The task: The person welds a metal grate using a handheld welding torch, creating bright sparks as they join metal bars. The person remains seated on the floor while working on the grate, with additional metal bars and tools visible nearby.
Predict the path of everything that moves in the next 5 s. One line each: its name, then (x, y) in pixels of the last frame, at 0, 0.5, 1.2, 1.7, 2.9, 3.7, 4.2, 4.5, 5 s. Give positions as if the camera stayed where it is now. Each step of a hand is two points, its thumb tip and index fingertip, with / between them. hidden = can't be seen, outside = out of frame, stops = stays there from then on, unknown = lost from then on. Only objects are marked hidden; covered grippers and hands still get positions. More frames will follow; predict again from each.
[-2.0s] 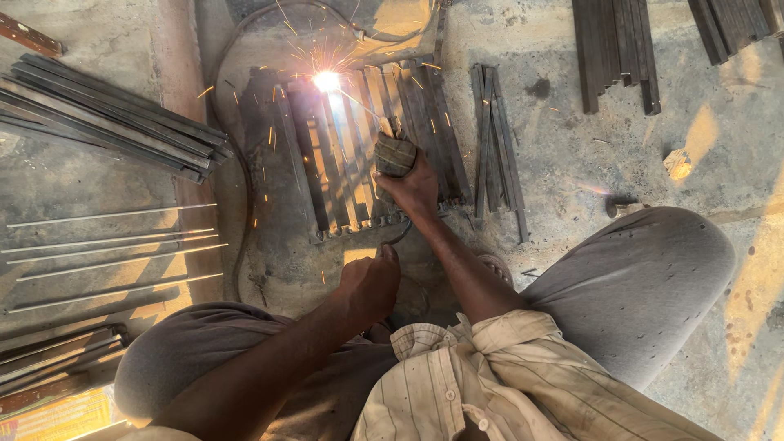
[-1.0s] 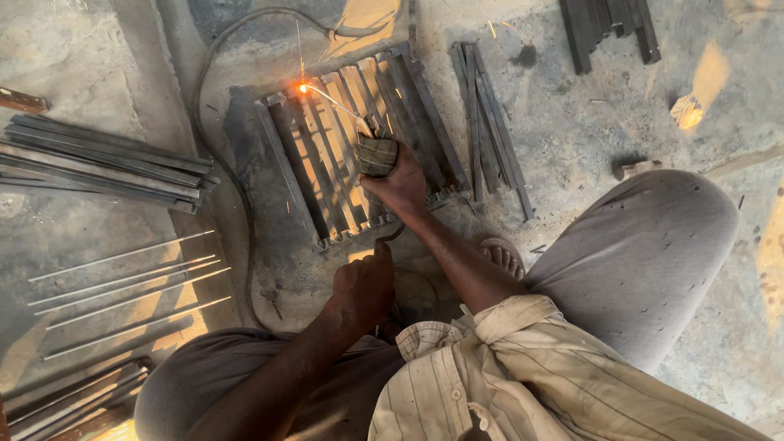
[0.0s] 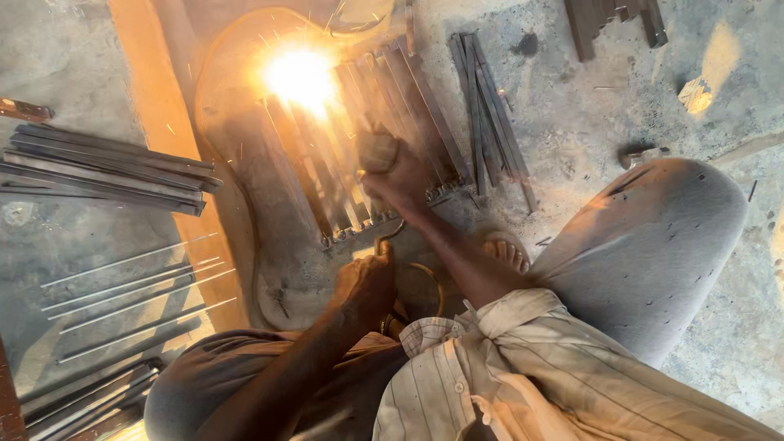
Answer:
tape-wrapped welding electrode holder: (376, 152) (399, 122) (377, 138) stops
black welding torch cable: (391, 234) (407, 230) (379, 256) (368, 243) stops
left hand: (385, 283)/(382, 253) (409, 281)/(399, 244) (353, 318)/(356, 290) (331, 301)/(341, 253) (351, 292)/(355, 254) (346, 309)/(352, 258) (351, 294)/(353, 256) (350, 297)/(354, 258) (346, 303)/(352, 266)
right hand: (361, 173)/(377, 144) (378, 139)/(393, 124) (361, 158)/(385, 134) stops

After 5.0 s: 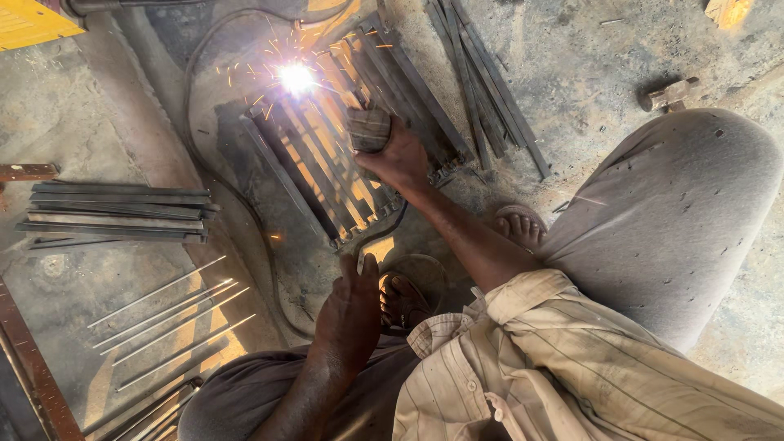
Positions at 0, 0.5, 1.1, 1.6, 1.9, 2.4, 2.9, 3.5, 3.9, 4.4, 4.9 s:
tape-wrapped welding electrode holder: (369, 129) (368, 129) (367, 130) (366, 129) (378, 112) (426, 67) (392, 81) (370, 112) (371, 113) stops
black welding torch cable: (379, 235) (377, 234) (377, 234) (376, 235) (382, 222) (374, 212) (432, 243) (416, 247) stops
left hand: (365, 299)/(365, 262) (364, 298)/(371, 258) (369, 299)/(371, 259) (375, 300)/(380, 271) (369, 284)/(383, 246) (362, 252)/(360, 226) (429, 326)/(433, 300) (421, 325)/(411, 309) (423, 323)/(407, 297) stops
right hand: (357, 155)/(380, 122) (356, 154)/(374, 123) (355, 156)/(375, 122) (354, 155)/(375, 122) (362, 138)/(374, 113) (402, 77)/(429, 53) (372, 101)/(385, 81) (356, 138)/(379, 110) stops

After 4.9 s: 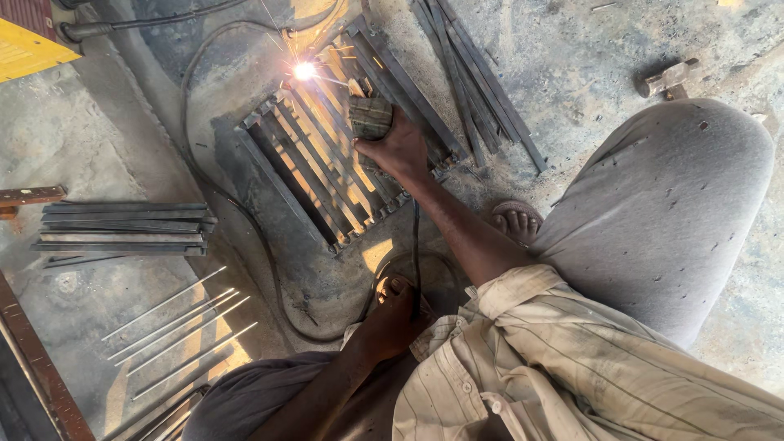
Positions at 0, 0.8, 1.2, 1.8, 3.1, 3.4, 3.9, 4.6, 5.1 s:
tape-wrapped welding electrode holder: (370, 116) (370, 115) (370, 116) (369, 114) (372, 111) (388, 138) (398, 130) (408, 107) (369, 120)
black welding torch cable: (415, 245) (414, 245) (415, 246) (414, 245) (415, 245) (403, 246) (404, 241) (393, 237) (404, 236)
left hand: (428, 319)/(412, 299) (427, 317)/(408, 291) (426, 318)/(413, 303) (425, 317)/(410, 305) (426, 316)/(415, 303) (423, 308)/(417, 303) (427, 299)/(417, 301) (425, 292)/(411, 290) (420, 291)/(410, 289)
right hand: (357, 142)/(375, 113) (357, 141)/(375, 114) (356, 142)/(373, 114) (357, 142)/(373, 112) (356, 133)/(369, 107) (384, 106)/(383, 107) (384, 104)/(388, 95) (385, 106)/(394, 93) (357, 146)/(369, 112)

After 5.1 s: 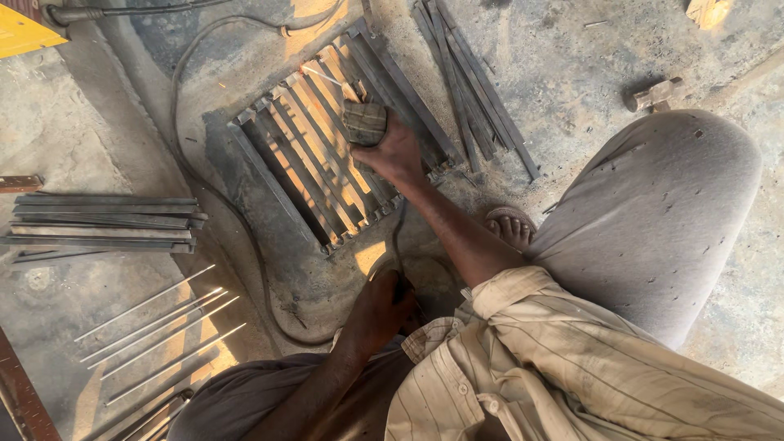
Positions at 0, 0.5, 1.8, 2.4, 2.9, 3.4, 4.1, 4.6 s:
tape-wrapped welding electrode holder: (364, 123) (365, 123) (372, 109) stops
left hand: (411, 294)/(401, 293) (412, 291)/(403, 297) (402, 282)/(396, 267) (389, 292)/(381, 248) (392, 294)/(390, 247) (400, 288)/(385, 247) (400, 292)/(383, 252) (401, 288)/(377, 249)
right hand: (351, 148)/(365, 115) (352, 148)/(368, 116) (356, 134)/(372, 106) stops

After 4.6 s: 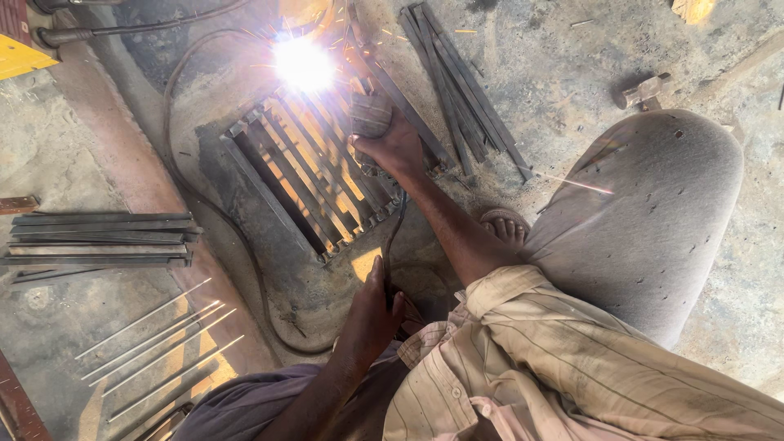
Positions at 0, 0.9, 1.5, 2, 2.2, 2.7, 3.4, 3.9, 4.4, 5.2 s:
tape-wrapped welding electrode holder: (370, 114) (371, 114) (368, 114) (369, 112) (376, 101) (385, 84) (380, 95) stops
left hand: (400, 293)/(375, 255) (394, 292)/(392, 260) (400, 292)/(393, 256) (394, 290)/(395, 261) (396, 287)/(396, 253) (395, 282)/(388, 246) (393, 291)/(370, 249) (394, 289)/(370, 244) (380, 291)/(358, 255) (380, 294)/(371, 251)
right hand: (354, 138)/(367, 109) (355, 137)/(363, 112) (354, 134)/(366, 102) (354, 135)/(370, 99) (358, 124)/(371, 98) (367, 107)/(391, 88) (364, 116)/(382, 89) (363, 115)/(384, 90) (360, 115)/(379, 94) (361, 114)/(376, 94)

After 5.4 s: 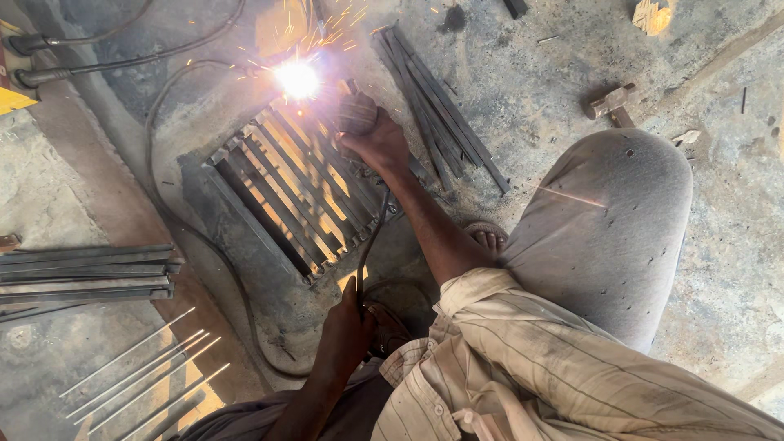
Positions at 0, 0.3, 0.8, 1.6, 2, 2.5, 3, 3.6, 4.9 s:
tape-wrapped welding electrode holder: (355, 113) (358, 110) (365, 105) (364, 104) (368, 96) (362, 98) (362, 99) (364, 99) (372, 113)
black welding torch cable: (368, 249) (368, 250) (367, 249) (367, 249) (366, 249) (350, 241) (358, 242) (364, 243) (366, 244)
left hand: (370, 312)/(352, 277) (371, 316)/(353, 282) (368, 318)/(351, 280) (369, 314)/(352, 278) (365, 307)/(355, 272) (359, 308)/(331, 263) (360, 309)/(344, 274) (360, 308)/(352, 279) (368, 306)/(356, 269)
right hand: (342, 136)/(362, 115) (344, 131)/(357, 117) (350, 119)/(355, 117) (349, 121)/(367, 116) (349, 115)/(367, 103) (344, 120)/(364, 104) (345, 122)/(364, 106) (347, 119)/(361, 103) (346, 117)/(364, 98)

